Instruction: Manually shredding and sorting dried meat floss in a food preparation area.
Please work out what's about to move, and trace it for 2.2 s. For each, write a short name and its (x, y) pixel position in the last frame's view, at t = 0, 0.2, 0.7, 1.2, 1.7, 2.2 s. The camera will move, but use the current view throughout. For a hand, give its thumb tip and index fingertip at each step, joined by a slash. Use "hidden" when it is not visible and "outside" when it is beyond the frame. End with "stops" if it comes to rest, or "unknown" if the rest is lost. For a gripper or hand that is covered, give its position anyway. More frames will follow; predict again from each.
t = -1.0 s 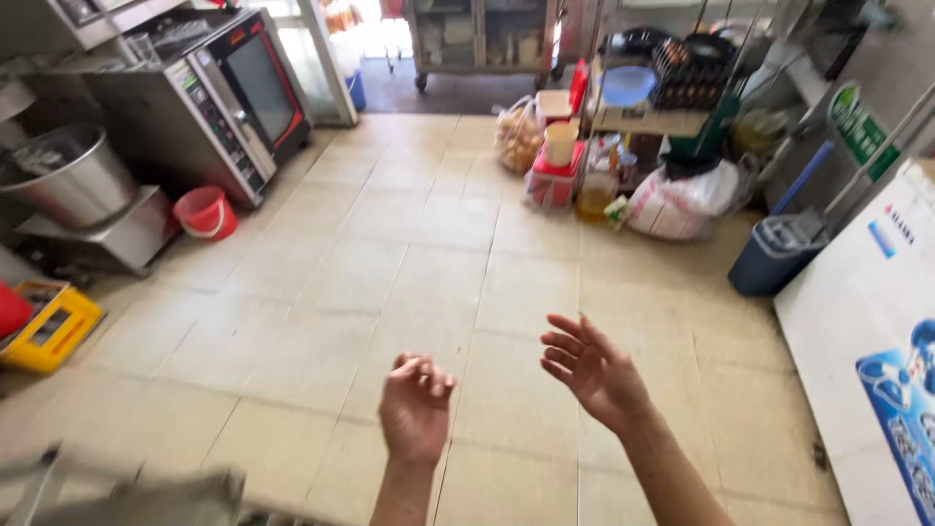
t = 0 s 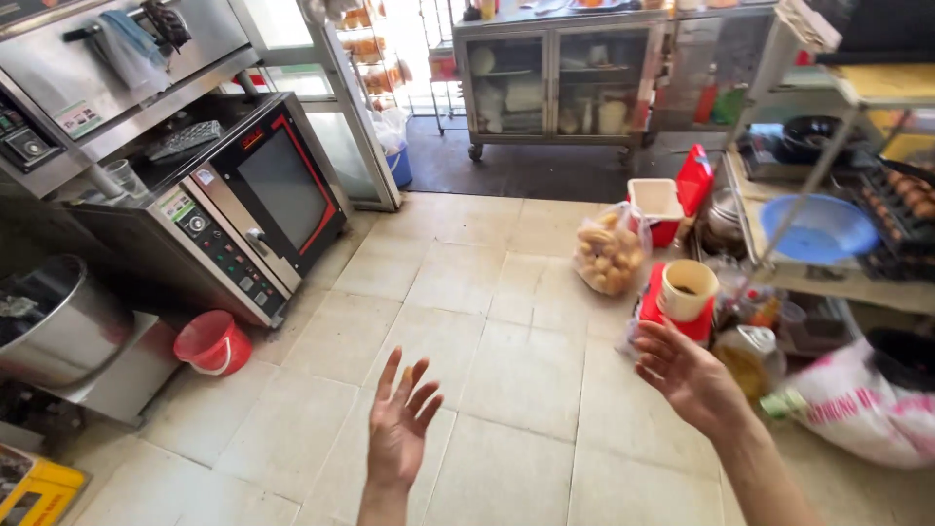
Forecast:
left hand: (406, 383)/(395, 354) (399, 332)/(396, 320) (426, 162)/(446, 160) (453, 122)/(461, 126) (482, 65)/(482, 68) (435, 74)/(438, 78)
right hand: (679, 331)/(650, 327) (614, 234)/(592, 237) (617, 147)/(611, 150) (589, 81)/(584, 83) (584, 39)/(580, 41) (501, 34)/(500, 40)

